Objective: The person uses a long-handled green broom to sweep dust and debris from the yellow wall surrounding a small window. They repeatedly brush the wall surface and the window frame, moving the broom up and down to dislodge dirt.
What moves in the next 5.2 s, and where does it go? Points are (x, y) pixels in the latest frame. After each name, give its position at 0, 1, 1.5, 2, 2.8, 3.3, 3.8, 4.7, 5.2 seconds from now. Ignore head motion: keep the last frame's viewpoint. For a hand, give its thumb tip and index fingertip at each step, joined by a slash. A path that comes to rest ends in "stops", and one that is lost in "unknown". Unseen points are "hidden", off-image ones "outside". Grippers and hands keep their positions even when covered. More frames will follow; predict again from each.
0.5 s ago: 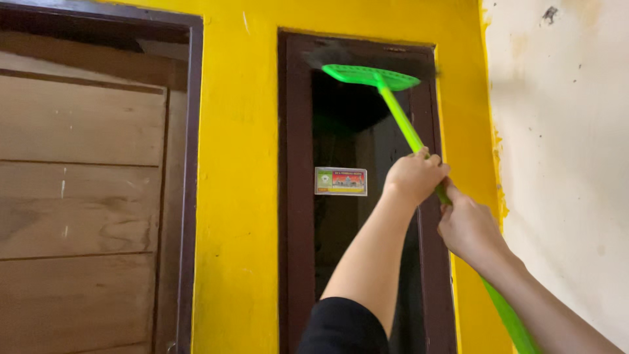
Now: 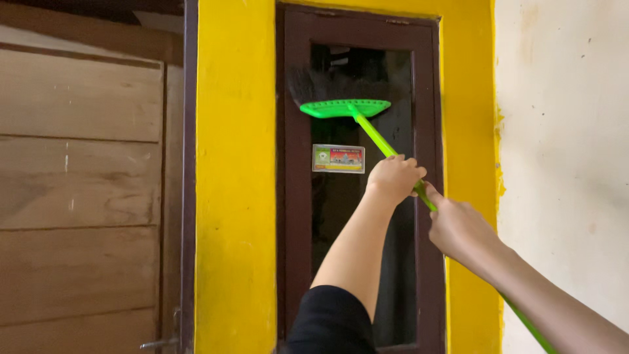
long-handled green broom: (391, 155) outside (378, 298) outside outside outside outside outside outside
left hand: (413, 194)/(416, 178) outside (407, 341)/(414, 328) outside outside outside outside outside outside
right hand: (437, 219)/(427, 185) outside outside/(435, 350) outside unknown

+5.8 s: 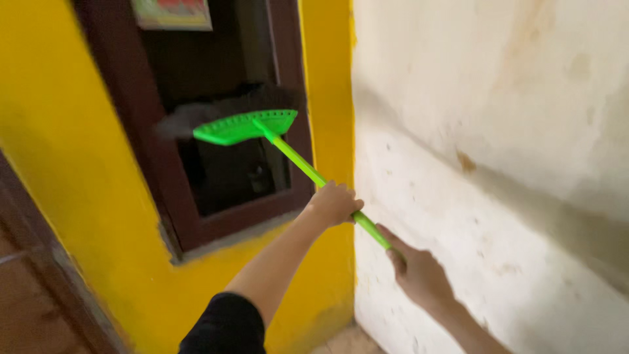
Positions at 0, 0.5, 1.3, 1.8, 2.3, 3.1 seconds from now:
long-handled green broom: (322, 184) outside outside outside (318, 60) (314, 345)
left hand: (355, 222)/(352, 210) (260, 39)/(270, 18) outside outside (336, 96)/(334, 84) outside
right hand: (390, 252)/(382, 226) (278, 87)/(283, 51) outside outside (342, 100)/(341, 87) outside

